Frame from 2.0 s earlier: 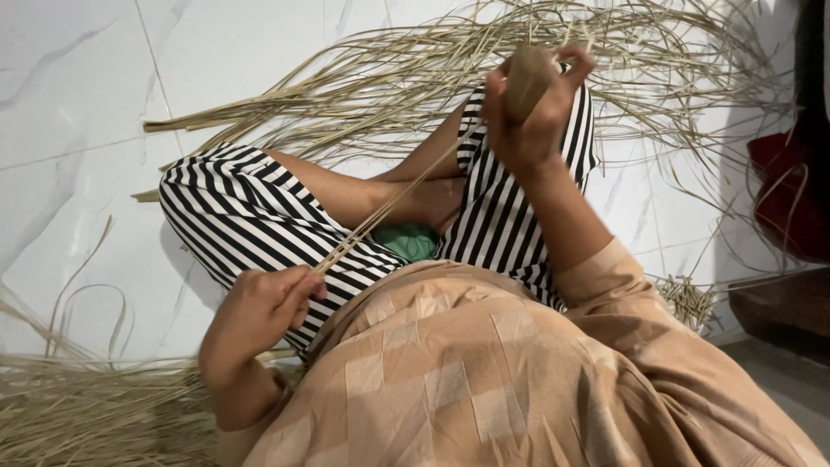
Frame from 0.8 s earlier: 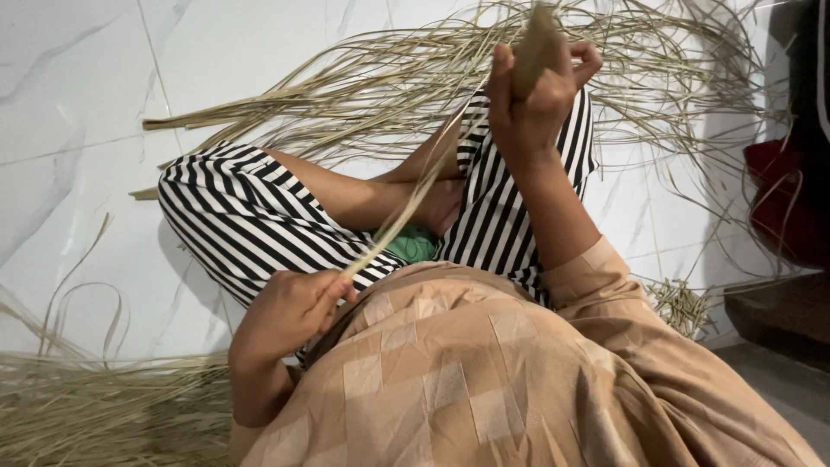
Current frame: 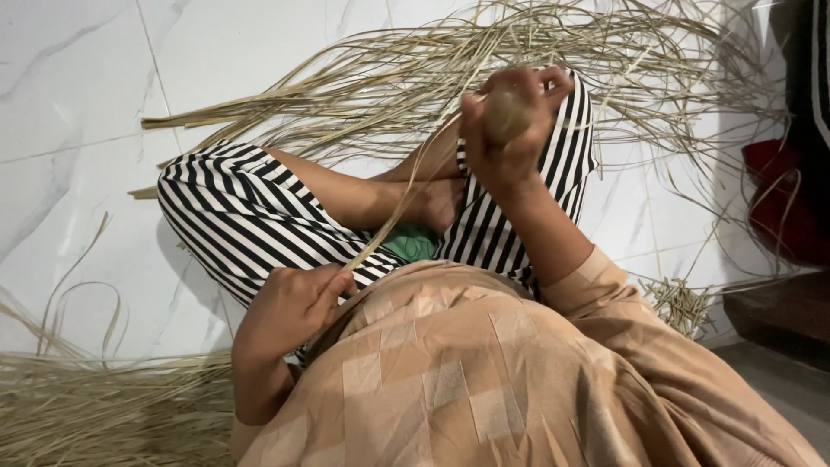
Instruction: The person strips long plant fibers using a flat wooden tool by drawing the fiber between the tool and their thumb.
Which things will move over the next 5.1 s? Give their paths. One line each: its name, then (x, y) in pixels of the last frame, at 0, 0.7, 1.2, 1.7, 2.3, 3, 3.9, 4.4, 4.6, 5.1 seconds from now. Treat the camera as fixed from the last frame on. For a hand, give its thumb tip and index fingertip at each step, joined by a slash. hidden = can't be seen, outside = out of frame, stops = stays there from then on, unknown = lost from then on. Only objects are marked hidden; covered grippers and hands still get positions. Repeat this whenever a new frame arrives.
flat wooden tool: (506, 114) (438, 176) (397, 263) (524, 87) (363, 236) (469, 56) (455, 71) (308, 235) (346, 204) (509, 12)
small bunch of long plant fibers: (405, 197) (389, 231) (404, 175) (404, 207) (369, 254) (406, 184) (369, 196) (406, 140) (327, 247) (364, 192)
left hand: (352, 273)/(332, 308) (353, 272)/(347, 293) (354, 272)/(362, 267) (329, 288)/(334, 305) (364, 267)/(357, 283) (315, 284)/(325, 292) (242, 306)/(258, 307) (320, 271)/(324, 259) (298, 274)/(301, 280) (255, 297)/(264, 304)
right hand: (459, 101)/(505, 121) (414, 167)/(421, 183) (380, 258)/(367, 209) (483, 75)/(507, 72) (370, 223)/(371, 221) (453, 70)/(463, 94) (442, 84)/(446, 99) (303, 236)/(270, 220) (340, 194)/(335, 213) (487, 19)/(487, 60)

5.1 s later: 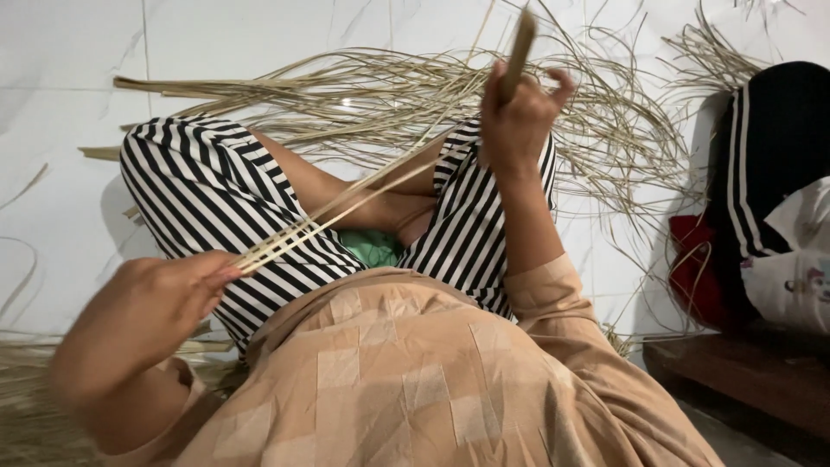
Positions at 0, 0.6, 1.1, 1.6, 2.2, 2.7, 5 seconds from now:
flat wooden tool: (515, 65) (310, 230) (476, 80) (374, 181) (424, 115) (409, 165) (341, 235)
small bunch of long plant fibers: (357, 195) (383, 141) (343, 194) (330, 234) (332, 213) (342, 242) (416, 167)
left hand: (222, 280)/(228, 290) (284, 253)/(286, 259) (210, 279)/(205, 298) (298, 265)/(298, 264) (225, 289)/(227, 284) (316, 272)/(309, 271) (340, 285)/(363, 272)
right hand: (497, 65)/(488, 101) (298, 237)/(291, 219) (473, 81)/(469, 78) (366, 202)/(346, 170) (417, 134)/(422, 155) (425, 147)/(395, 140) (366, 238)/(362, 218)

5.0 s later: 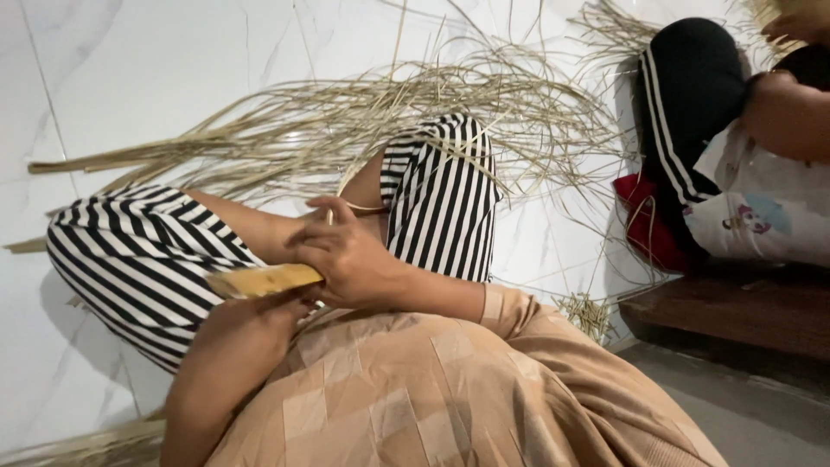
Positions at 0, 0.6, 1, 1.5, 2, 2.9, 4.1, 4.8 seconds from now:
flat wooden tool: (275, 279) (454, 100) (391, 162) (328, 213) (487, 49) (448, 103) (527, 46) (274, 246)
small bunch of long plant fibers: (340, 195) (262, 256) (294, 244) (305, 273) (294, 227) (311, 241) (298, 214) (369, 158)
left hand: (291, 326)/(314, 307) (189, 341)/(187, 332) (257, 304)/(267, 296) (265, 314)/(259, 308) (175, 337)/(181, 334) (241, 301)/(249, 306) (159, 310)/(174, 316) (287, 275)/(285, 270)
right hand: (302, 275)/(293, 257) (435, 120)/(428, 134) (416, 145)/(400, 124) (324, 230)/(335, 237) (474, 60)/(473, 83) (441, 105)/(439, 94) (502, 52)/(483, 76) (286, 259)/(298, 249)

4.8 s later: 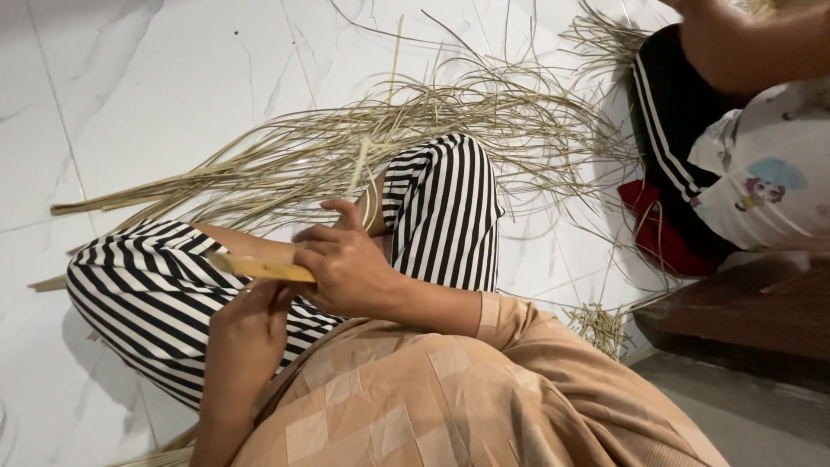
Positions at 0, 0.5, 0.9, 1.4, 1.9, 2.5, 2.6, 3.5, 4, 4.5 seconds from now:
flat wooden tool: (272, 269) (288, 252) (312, 253) (285, 278) (312, 268) (306, 259) (320, 229) (369, 168) (439, 90) (323, 269)
small bunch of long plant fibers: (361, 179) (374, 178) (369, 172) (362, 170) (356, 170) (384, 170) (383, 156) (336, 220) (352, 218) (375, 162)
left hand: (287, 296)/(285, 291) (300, 294)/(297, 284) (309, 302)/(325, 289) (298, 298)/(301, 299) (318, 299)/(325, 298) (309, 296)/(311, 304) (318, 294)/(323, 301) (311, 255)/(316, 252) (321, 268)/(329, 285) (302, 292)/(291, 308)
right hand: (284, 281)/(296, 271) (302, 264)/(307, 256) (308, 245)/(321, 244) (290, 279)/(302, 265) (303, 260)/(315, 245) (302, 256)/(309, 247) (310, 232)/(298, 222) (343, 169)/(347, 163) (411, 91)/(422, 93) (304, 251)/(322, 255)

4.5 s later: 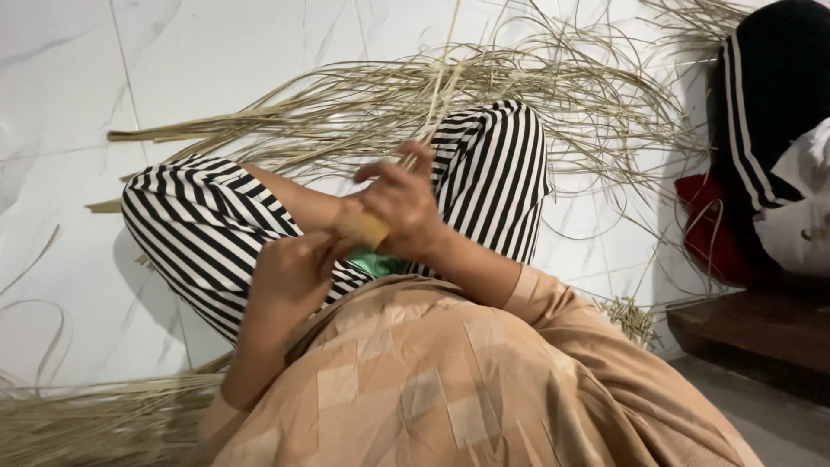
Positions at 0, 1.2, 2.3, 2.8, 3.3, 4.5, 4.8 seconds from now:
flat wooden tool: (366, 230) (492, 7) (388, 142) (498, 68) (518, 66) (386, 181) (354, 208)
small bunch of long plant fibers: (431, 123) (376, 135) (373, 191) (383, 149) (386, 162) (299, 124) (401, 121)
left hand: (338, 250)/(326, 265) (304, 210)/(312, 230) (360, 207)/(360, 206) (342, 205)/(334, 223) (310, 209)/(316, 221) (261, 188)/(276, 204) (328, 204)/(342, 202)
right hand: (350, 209)/(365, 214) (459, 15)/(471, 36) (362, 149)/(366, 167) (461, 71)/(451, 95) (480, 75)/(506, 78) outside/(580, 4) (340, 182)/(342, 184)

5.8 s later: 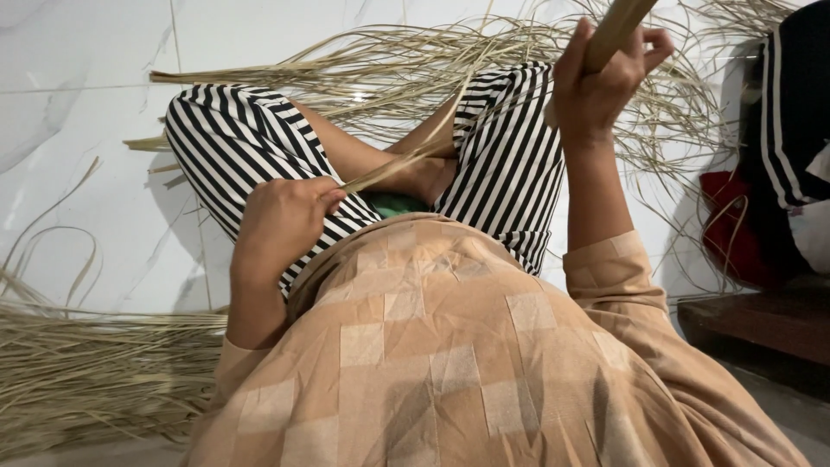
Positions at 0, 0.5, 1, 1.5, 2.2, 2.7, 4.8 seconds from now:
flat wooden tool: (610, 36) (421, 161) (622, 46) (610, 116) (435, 139) (436, 142) (433, 150)
small bunch of long plant fibers: (421, 152) (390, 182) (416, 142) (408, 147) hidden hidden (159, 68)
left hand: (336, 191)/(327, 210) (363, 192)/(359, 209) (322, 188)/(334, 197) (319, 176)/(324, 194) (132, 304)/(140, 306) (129, 187)/(135, 191) (179, 58)/(180, 58)
right hand: (584, 24)/(572, 65) (400, 152)/(411, 170) (611, 30)/(590, 53) (533, 110)/(570, 98) (416, 121)/(415, 157) (416, 128)/(414, 160) (411, 138)/(404, 162)

